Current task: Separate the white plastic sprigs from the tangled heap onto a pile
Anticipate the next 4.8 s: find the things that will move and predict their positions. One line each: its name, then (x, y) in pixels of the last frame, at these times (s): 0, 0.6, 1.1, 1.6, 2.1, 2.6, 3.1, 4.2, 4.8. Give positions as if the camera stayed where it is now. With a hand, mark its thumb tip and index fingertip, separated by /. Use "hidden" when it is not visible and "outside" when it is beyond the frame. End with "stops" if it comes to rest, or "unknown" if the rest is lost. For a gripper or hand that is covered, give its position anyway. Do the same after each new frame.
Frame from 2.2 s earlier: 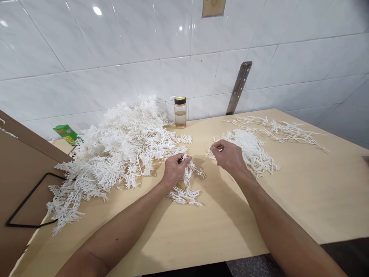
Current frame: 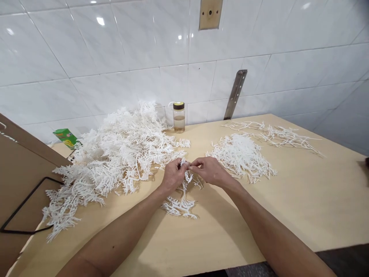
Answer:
white plastic branch with sprigs: (183, 194) (184, 195) (186, 193) (187, 192) (186, 192) (187, 193) (187, 191) (190, 187) (188, 187)
left hand: (188, 163)/(184, 171) (188, 165)/(185, 171) (190, 164)/(189, 167) (188, 160)/(185, 166) (188, 160)/(187, 165) (189, 163)/(189, 165) (197, 167)/(193, 167) (193, 164)/(187, 163) (191, 164)/(191, 168)
right hand: (192, 166)/(191, 170) (194, 169)/(192, 172) (198, 166)/(197, 169) (196, 156)/(198, 161) (195, 162)/(195, 165) (195, 164)/(193, 168) (223, 146)/(222, 146) (196, 160)/(198, 163) (197, 160)/(198, 164)

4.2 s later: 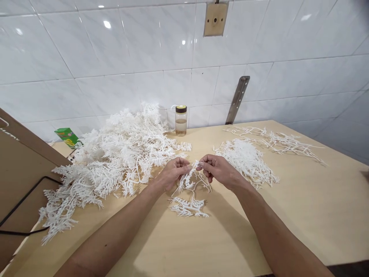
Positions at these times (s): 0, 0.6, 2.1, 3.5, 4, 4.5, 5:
left hand: (194, 168)/(188, 167) (192, 168)/(192, 172) (193, 168)/(190, 174) (193, 166)/(191, 172) (193, 169)/(189, 175) (192, 164)/(190, 167) (191, 163)/(190, 162)
right hand: (198, 164)/(200, 167) (199, 164)/(199, 168) (195, 166)/(193, 167) (194, 166)/(192, 166) (204, 161)/(202, 165) (200, 162)/(197, 161) (189, 167)/(191, 168)

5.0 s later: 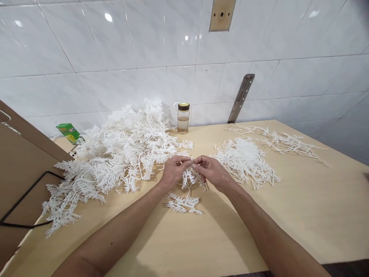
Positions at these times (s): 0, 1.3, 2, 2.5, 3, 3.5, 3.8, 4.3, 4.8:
right hand: (191, 165)/(193, 166) (192, 168)/(195, 174) (194, 168)/(193, 172) (205, 159)/(204, 159) (195, 169)/(194, 173) (192, 168)/(194, 172) (213, 157)/(214, 160) (190, 166)/(191, 168) (190, 168)/(192, 172)

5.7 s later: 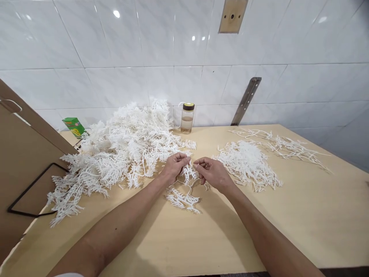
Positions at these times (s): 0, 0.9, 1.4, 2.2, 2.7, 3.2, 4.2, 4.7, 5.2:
left hand: (193, 158)/(188, 160) (190, 157)/(184, 159) (195, 161)/(193, 160) (195, 161)/(190, 154) (190, 158)/(186, 155) (190, 157)/(186, 158) (195, 161)/(190, 160) (199, 166)/(197, 164) (200, 171)/(199, 168)
right hand: (194, 166)/(194, 165) (198, 170)/(199, 171) (240, 153)/(240, 146) (211, 162)/(212, 165) (205, 174)/(204, 172) (221, 160)/(220, 161) (201, 164)/(198, 163) (202, 164)/(199, 166) (203, 167)/(199, 167)

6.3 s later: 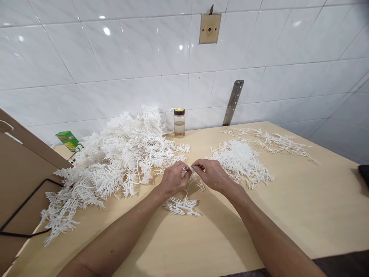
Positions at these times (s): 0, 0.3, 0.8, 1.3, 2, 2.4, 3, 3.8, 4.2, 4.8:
right hand: (196, 167)/(192, 170) (196, 166)/(191, 167) (202, 163)/(201, 163) (192, 168)/(191, 170) (214, 159)/(212, 159) (198, 161)/(196, 163) (210, 159)/(208, 159) (193, 168)/(190, 169) (193, 169)/(192, 172) (191, 167)/(190, 169)

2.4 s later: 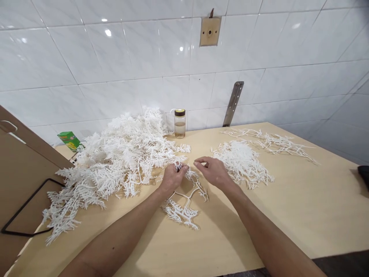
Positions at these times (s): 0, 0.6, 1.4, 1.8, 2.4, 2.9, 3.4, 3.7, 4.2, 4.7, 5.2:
left hand: (188, 166)/(186, 173) (190, 167)/(190, 171) (191, 167)/(190, 168) (187, 170)/(188, 172) (185, 168)/(186, 171) (189, 164)/(187, 167) (193, 166)/(189, 167) (193, 169)/(189, 167) stops
right hand: (198, 162)/(196, 163) (210, 159)/(208, 159) (193, 168)/(190, 169) (193, 169)/(192, 172) (191, 167)/(190, 169) (213, 156)/(212, 155) (191, 166)/(189, 169) (190, 167)/(193, 170) (191, 166)/(192, 170) (193, 168)/(192, 172) (193, 166)/(191, 169)

